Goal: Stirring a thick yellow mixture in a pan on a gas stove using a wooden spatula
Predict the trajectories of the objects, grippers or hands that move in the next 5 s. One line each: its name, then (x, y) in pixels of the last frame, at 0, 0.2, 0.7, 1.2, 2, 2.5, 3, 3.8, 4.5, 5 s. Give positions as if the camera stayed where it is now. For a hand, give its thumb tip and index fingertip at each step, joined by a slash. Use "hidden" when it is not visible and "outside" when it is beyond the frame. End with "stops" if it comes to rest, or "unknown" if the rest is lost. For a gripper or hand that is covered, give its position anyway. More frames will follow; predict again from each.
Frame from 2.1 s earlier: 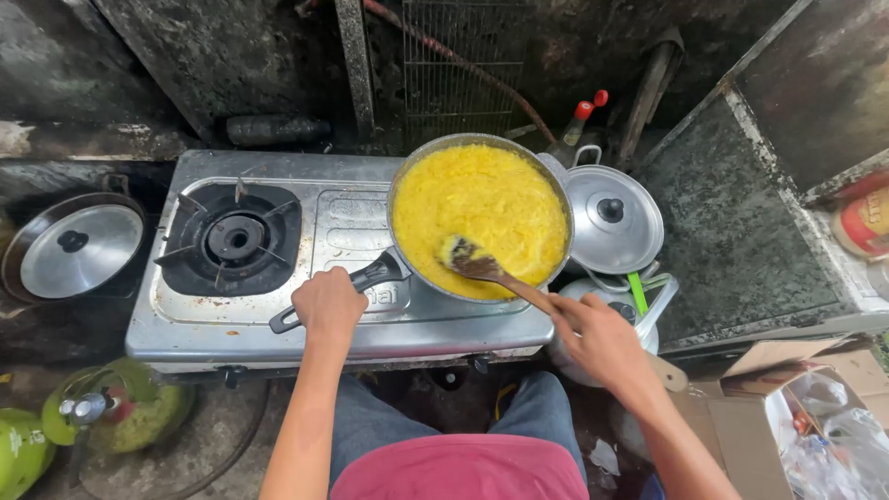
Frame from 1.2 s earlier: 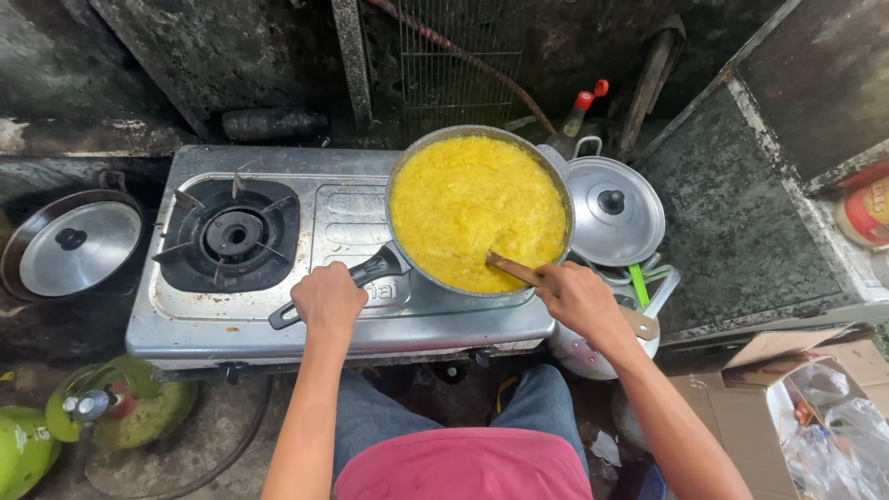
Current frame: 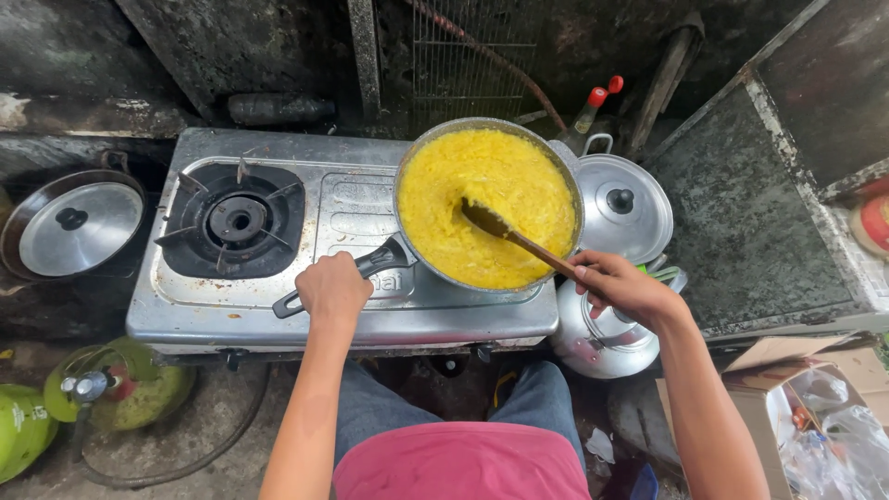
wooden spatula: (550, 260) (564, 257) (596, 246) (547, 263) (584, 297) (530, 260) (579, 285) (545, 268) (515, 272) (645, 269)
right hand: (577, 269)/(563, 272) (585, 263)/(570, 266) (632, 275)/(614, 265) (555, 285)/(548, 265) (596, 320)/(587, 305) (536, 279)/(528, 265) (587, 303)/(575, 288) (544, 277)/(536, 265) (523, 285)/(513, 273) (638, 276)/(633, 262)

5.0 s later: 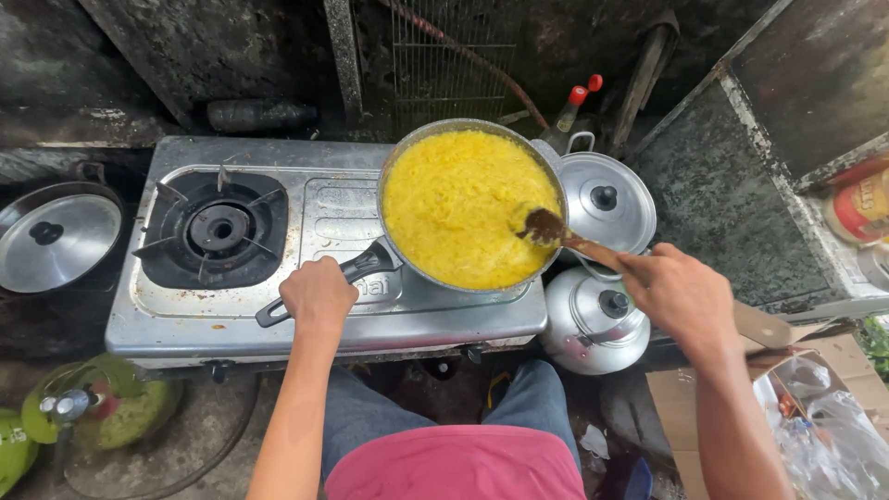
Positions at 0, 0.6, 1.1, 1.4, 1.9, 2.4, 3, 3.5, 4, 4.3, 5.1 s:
wooden spatula: (628, 264) (571, 260) (580, 252) (565, 257) (557, 296) (549, 241) (603, 277) (562, 254) (557, 262) (551, 262) (567, 281)
right hand: (621, 271)/(617, 258) (591, 274)/(579, 267) (578, 260)/(579, 251) (564, 274)/(564, 257) (565, 308)/(558, 293) (558, 256)/(555, 247) (606, 291)/(600, 276) (550, 253)/(546, 242) (550, 261)/(546, 252) (566, 271)/(556, 263) (575, 297)/(570, 285)

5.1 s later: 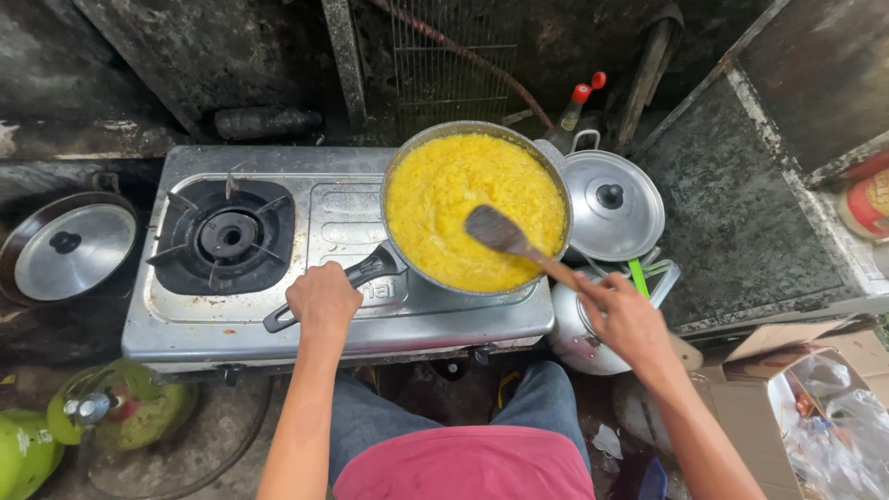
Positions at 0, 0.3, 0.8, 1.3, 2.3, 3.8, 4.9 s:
wooden spatula: (572, 281) (639, 269) (569, 257) (559, 262) (599, 259) (591, 284) (594, 260)
right hand: (581, 297)/(575, 285) (635, 277)/(631, 262) (548, 262)/(548, 247) (548, 265)/(547, 252) (602, 263)/(600, 259) (589, 294)/(590, 276) (601, 270)/(601, 258)

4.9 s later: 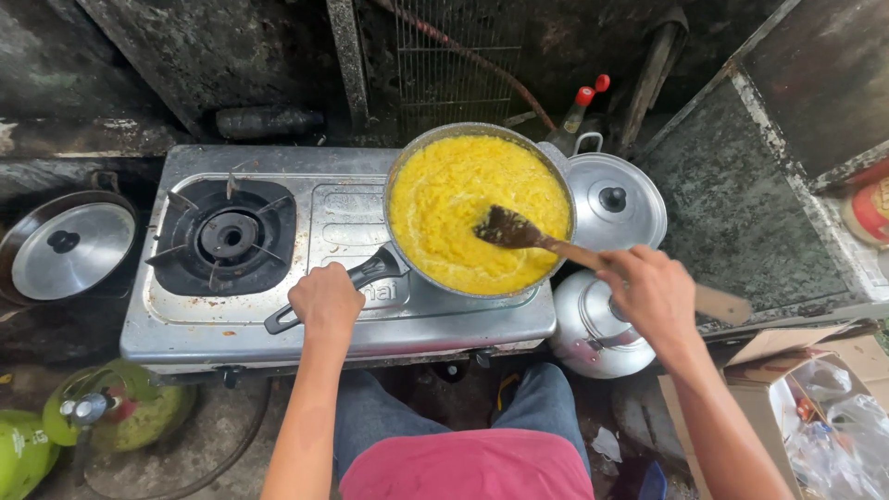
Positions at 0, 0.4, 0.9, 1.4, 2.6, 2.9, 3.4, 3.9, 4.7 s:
wooden spatula: (597, 262) (541, 277) (566, 276) (600, 284) (505, 278) (561, 273) (492, 255) (606, 286) (634, 288)
right hand: (604, 273)/(604, 261) (548, 294)/(548, 280) (576, 287)/(574, 279) (607, 301)/(607, 292) (514, 293)/(512, 283) (575, 290)/(573, 276) (503, 270)/(496, 258) (617, 301)/(613, 285) (643, 298)/(640, 282)

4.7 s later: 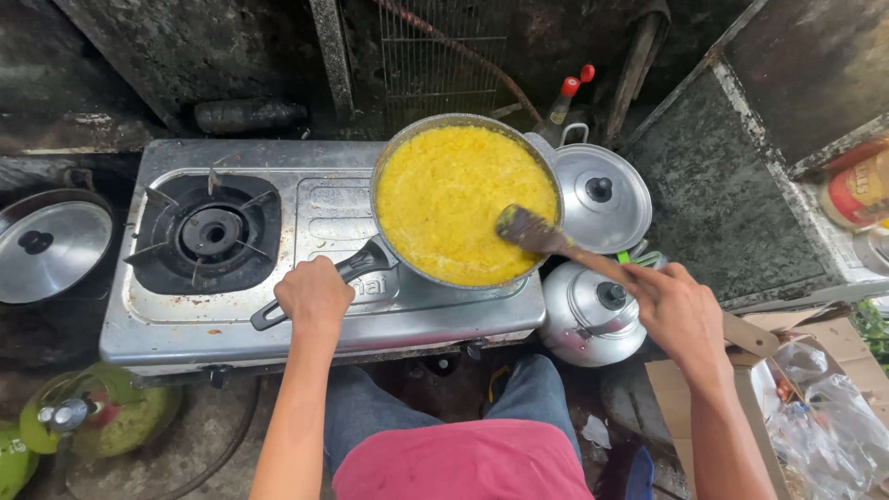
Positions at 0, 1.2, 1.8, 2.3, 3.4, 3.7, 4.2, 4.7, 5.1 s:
wooden spatula: (622, 276) (552, 284) (580, 305) (513, 308) (528, 295) (522, 295) (553, 294) (547, 289) (530, 279)
right hand: (630, 287)/(627, 271) (561, 301)/(561, 290) (585, 318)/(583, 304) (524, 324)/(521, 307) (548, 324)/(544, 298) (536, 321)/(532, 287) (564, 315)/(554, 292) (562, 311)/(551, 290) (539, 296)/(531, 280)

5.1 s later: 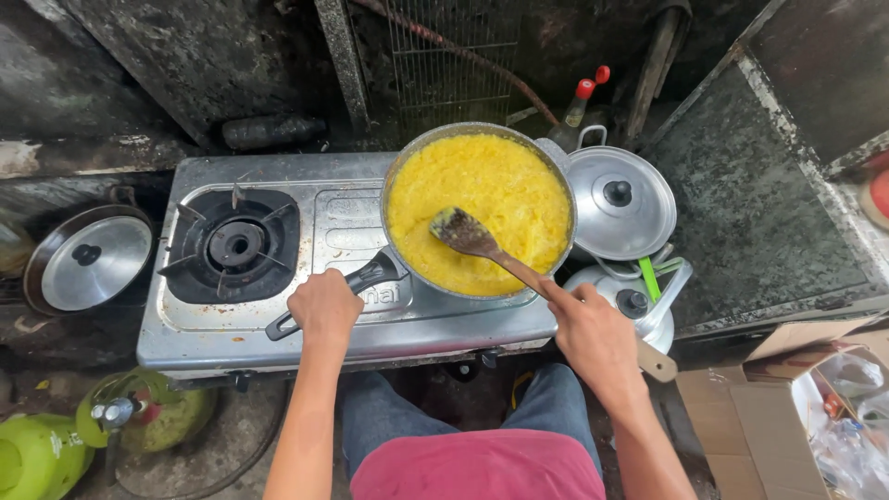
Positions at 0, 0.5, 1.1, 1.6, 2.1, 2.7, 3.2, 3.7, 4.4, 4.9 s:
wooden spatula: (542, 286) (492, 262) (569, 299) (528, 301) (577, 318) (554, 307) (573, 294) (568, 323) (529, 308) (494, 272)
right hand: (551, 303)/(543, 287) (502, 280)/(494, 263) (585, 319)/(577, 300) (542, 318)/(533, 302) (592, 340)/(583, 311) (567, 327)/(558, 300) (591, 316)/(585, 296) (584, 344)/(574, 319) (545, 329)/(535, 303) (506, 288)/(502, 273)

